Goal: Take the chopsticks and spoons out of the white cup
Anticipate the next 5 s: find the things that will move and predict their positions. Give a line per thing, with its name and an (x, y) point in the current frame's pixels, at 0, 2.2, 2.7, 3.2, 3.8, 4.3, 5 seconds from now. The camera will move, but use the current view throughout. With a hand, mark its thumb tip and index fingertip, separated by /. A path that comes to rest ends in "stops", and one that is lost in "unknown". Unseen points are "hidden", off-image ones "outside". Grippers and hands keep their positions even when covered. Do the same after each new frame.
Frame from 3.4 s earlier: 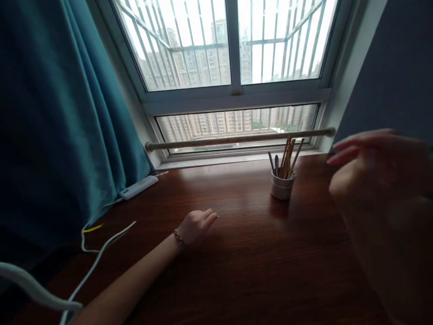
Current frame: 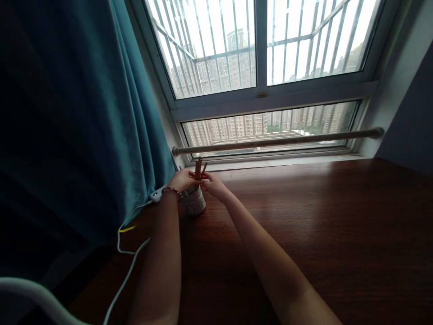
bunch of wooden chopsticks: (199, 174) hidden hidden (201, 224) stops
large metal spoon: hidden hidden hidden hidden hidden (190, 182) (169, 154)

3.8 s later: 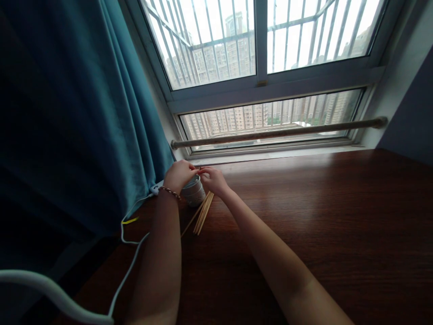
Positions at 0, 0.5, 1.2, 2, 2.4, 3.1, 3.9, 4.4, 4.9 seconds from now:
large metal spoon: hidden (189, 174) (164, 143) (198, 175) (208, 202) (214, 216) (213, 218) (213, 214) (213, 214)
small metal spoon: hidden hidden (196, 163) (209, 215) (203, 223) hidden hidden (205, 219) (205, 219)
left hand: (198, 171)/(195, 174) (184, 165)/(185, 169) (132, 139)/(135, 135) (185, 140)/(185, 144) (214, 166)/(212, 170) (227, 189)/(223, 189) (228, 189)/(224, 188) (197, 179)/(191, 182) (195, 179)/(192, 179)
right hand: (202, 175)/(197, 175) (201, 181)/(193, 170) (199, 165)/(196, 147) (216, 192)/(214, 188) (215, 193)/(214, 189) (221, 189)/(218, 190) (225, 176)/(223, 184) (206, 174)/(203, 179) (200, 180)/(198, 184)

